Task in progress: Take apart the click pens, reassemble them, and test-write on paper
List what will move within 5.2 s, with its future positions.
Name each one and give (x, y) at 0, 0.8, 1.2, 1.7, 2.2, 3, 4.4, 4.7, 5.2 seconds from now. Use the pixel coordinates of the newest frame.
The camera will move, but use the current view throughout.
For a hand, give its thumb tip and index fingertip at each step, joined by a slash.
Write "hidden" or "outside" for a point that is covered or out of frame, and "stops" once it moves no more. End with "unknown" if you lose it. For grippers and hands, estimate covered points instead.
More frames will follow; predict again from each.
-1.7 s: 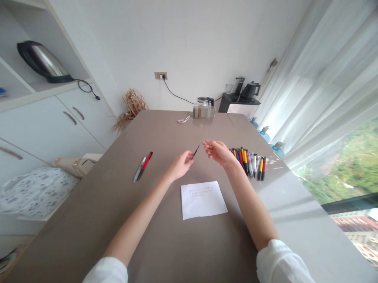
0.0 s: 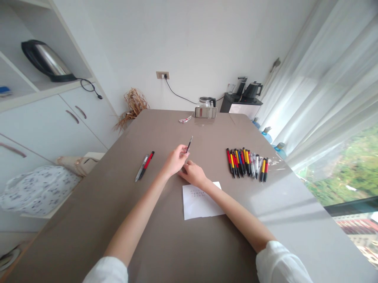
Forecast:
clear click pen with dark refill: (187, 149) (194, 154) stops
translucent pen grip section: hidden (212, 133) (211, 134) (206, 136) (199, 143) (199, 145) stops
left hand: (189, 154)/(189, 150) (195, 159)/(195, 155) stops
right hand: (181, 172)/(184, 170) (210, 140)/(210, 136) (209, 140)/(208, 136) (205, 143)/(204, 138) (199, 150)/(198, 146) (198, 150)/(198, 148) (203, 144)/(201, 143) stops

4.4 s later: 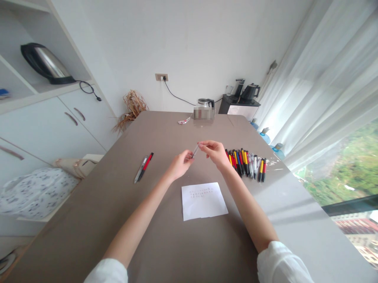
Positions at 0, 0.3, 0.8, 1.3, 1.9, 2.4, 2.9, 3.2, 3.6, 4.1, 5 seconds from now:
clear click pen with dark refill: (194, 153) (194, 154) (194, 153) (195, 153) (194, 154) (195, 156) (195, 157) (201, 154) (199, 158) (214, 160) (225, 186)
translucent pen grip section: (197, 147) (197, 148) (197, 147) (198, 147) (197, 148) (197, 149) (199, 149) (207, 146) (204, 147) (213, 149) (217, 189)
left hand: (194, 160)/(194, 156) (194, 160)/(194, 157) (194, 160)/(194, 157) (194, 160)/(194, 157) (194, 160)/(195, 157) (195, 161)/(196, 158) (197, 161)/(197, 156) (201, 159)/(204, 154) (208, 179)/(201, 164) (224, 183)/(220, 158) (232, 255)/(221, 213)
right hand: (201, 145)/(199, 144) (201, 146)/(199, 145) (201, 146)/(198, 145) (201, 147)/(199, 144) (199, 148)/(199, 145) (200, 147)/(196, 145) (203, 145)/(200, 144) (212, 139)/(207, 142) (208, 141)/(203, 142) (209, 152)/(208, 145) (209, 187)/(214, 193)

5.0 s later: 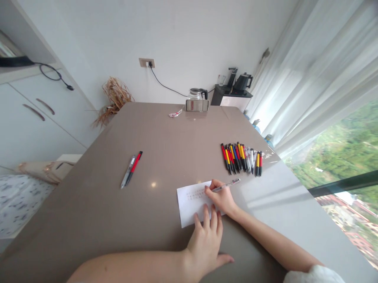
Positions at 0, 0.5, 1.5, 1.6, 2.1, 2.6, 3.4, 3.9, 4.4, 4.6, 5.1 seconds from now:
clear click pen with dark refill: (225, 186) (221, 185) (222, 184) (221, 185) (221, 184) (222, 184) (222, 183) (222, 184) (222, 184) (235, 183) (229, 189)
translucent pen grip section: (216, 189) (214, 189) (214, 188) (215, 188) (214, 189) (214, 188) (215, 188) (215, 188) (215, 188) (224, 184) (221, 181)
right hand: (207, 187)/(213, 193) (206, 188)/(211, 193) (207, 188)/(212, 193) (207, 188)/(211, 193) (207, 189)/(211, 194) (207, 188)/(211, 193) (208, 190)/(211, 193) (207, 189)/(211, 193) (208, 188)/(213, 193) (213, 180)/(215, 185) (215, 177)/(214, 176)

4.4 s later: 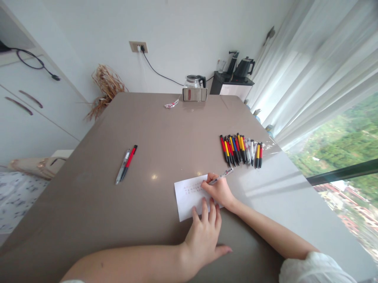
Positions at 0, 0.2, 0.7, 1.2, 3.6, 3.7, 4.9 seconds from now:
clear click pen with dark refill: (220, 177) (233, 176) (227, 183) (210, 168) hidden hidden hidden
translucent pen grip section: (213, 182) (222, 178) (219, 175) hidden hidden hidden hidden
red click pen: (130, 160) (130, 160) (130, 160) (130, 160) (129, 150) (129, 150) (165, 147)
left hand: (233, 249)/(219, 207) (233, 250)/(220, 207) (238, 253)/(234, 211) (249, 197)/(249, 191) (138, 156)/(129, 154) (138, 156)/(129, 154) (167, 150)/(162, 151)
right hand: (206, 181)/(211, 186) (211, 174)/(213, 179) (213, 170)/(212, 169) (197, 168)/(200, 164) (228, 146)/(234, 149) (228, 146)/(234, 149) (217, 145)/(220, 154)

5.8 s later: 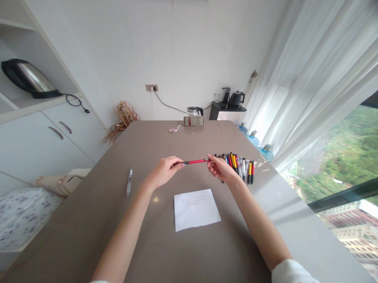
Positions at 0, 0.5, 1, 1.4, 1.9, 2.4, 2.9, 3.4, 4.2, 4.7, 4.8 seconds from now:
red click pen: (196, 161) (197, 161) (196, 161) (203, 166) (202, 169) (208, 167) stops
black pen grip section: (184, 163) (185, 163) (183, 163) (191, 170) (193, 170) (195, 171) (194, 164) (195, 165) (194, 164) (192, 164) (191, 163)
left hand: (184, 165)/(185, 166) (183, 162)/(176, 171) (183, 159)/(175, 169) (196, 175)/(186, 178) (196, 172)/(191, 181) (195, 167)/(185, 177) (197, 166)/(196, 161) (192, 162)/(191, 171) (191, 164)/(192, 163) (187, 161)/(189, 160) (189, 164)/(189, 158)
right hand: (210, 156)/(210, 166) (208, 158)/(208, 165) (210, 156)/(208, 165) (206, 158)/(210, 173) (199, 165)/(209, 178) (200, 164)/(205, 177) (205, 160)/(210, 171) (203, 160)/(202, 172) (205, 158)/(196, 168) stops

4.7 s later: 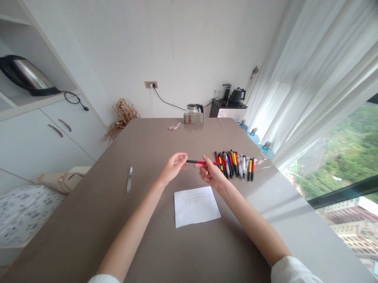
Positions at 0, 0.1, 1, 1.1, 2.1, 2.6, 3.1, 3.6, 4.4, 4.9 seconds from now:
red click pen: (206, 164) (206, 163) (205, 163) (206, 164) (204, 164) (204, 163) (206, 164) (207, 165) (205, 167) (204, 172)
black pen grip section: (191, 161) (191, 160) (190, 160) (191, 160) (188, 161) (187, 159) (183, 156) (175, 153) (173, 166) (174, 174)
left hand: (187, 159)/(188, 158) (189, 162)/(189, 156) (184, 158)/(186, 160) (186, 161)/(187, 157) (183, 157)/(183, 162) (181, 157)/(182, 158) (178, 153)/(179, 155) (169, 148)/(172, 151) (178, 166)/(174, 166) (180, 157)/(184, 161)
right hand: (204, 156)/(196, 166) (205, 156)/(196, 165) (202, 159)/(195, 165) (202, 158)/(195, 165) (199, 161)/(195, 161) (199, 161)/(195, 160) (201, 160)/(197, 159) (202, 161)/(199, 160) (200, 163)/(196, 162) (196, 167)/(193, 164)

